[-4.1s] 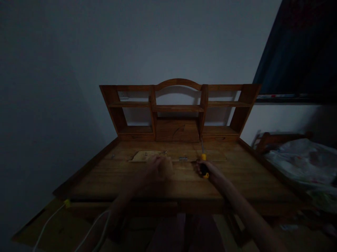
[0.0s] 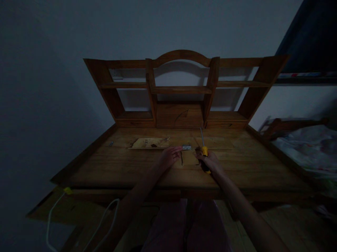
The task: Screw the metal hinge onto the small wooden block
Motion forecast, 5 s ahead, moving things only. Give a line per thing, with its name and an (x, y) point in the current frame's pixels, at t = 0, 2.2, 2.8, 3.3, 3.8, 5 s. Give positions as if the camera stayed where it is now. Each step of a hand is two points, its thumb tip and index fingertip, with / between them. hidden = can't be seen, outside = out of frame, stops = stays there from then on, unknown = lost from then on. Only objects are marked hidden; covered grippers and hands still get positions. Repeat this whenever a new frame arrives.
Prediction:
left hand: (175, 148)/(179, 145) (115, 144)/(111, 146) (170, 131)/(171, 128) (184, 143)/(184, 144) (184, 145)/(186, 145) (181, 146)/(176, 160)

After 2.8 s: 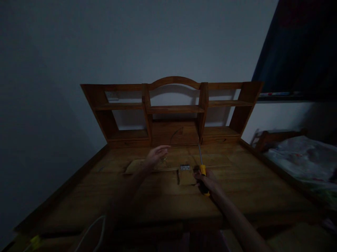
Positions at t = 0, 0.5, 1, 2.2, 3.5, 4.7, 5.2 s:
yellow and black screwdriver: (203, 173) (205, 175) (204, 174) (205, 174) (212, 166) (190, 140) (184, 143)
left hand: (167, 151)/(168, 148) (182, 163)/(182, 164) (183, 165)/(184, 165) (180, 167)/(175, 184) (185, 177)/(180, 181) (184, 170)/(178, 178) unknown
right hand: (194, 176)/(199, 175) (194, 177)/(200, 177) (194, 177)/(200, 177) (195, 177)/(200, 176) (204, 165)/(207, 170) (186, 138)/(191, 128) (179, 143)/(183, 133)

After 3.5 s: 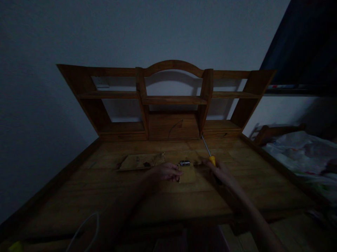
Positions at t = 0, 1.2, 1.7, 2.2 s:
yellow and black screwdriver: (213, 162) (195, 136) (187, 139) (186, 137)
left hand: (184, 173)/(179, 177) (183, 166)/(177, 174) unknown
right hand: (204, 161)/(207, 165) (189, 134)/(196, 122) (180, 139)/(185, 128) (181, 135)/(186, 126)

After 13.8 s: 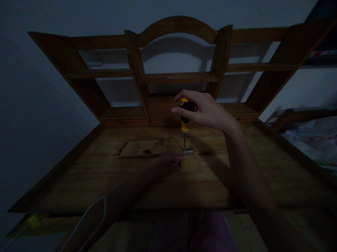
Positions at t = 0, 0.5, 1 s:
right hand: (177, 110)/(175, 104) (176, 114)/(175, 104) (176, 115)/(170, 112)

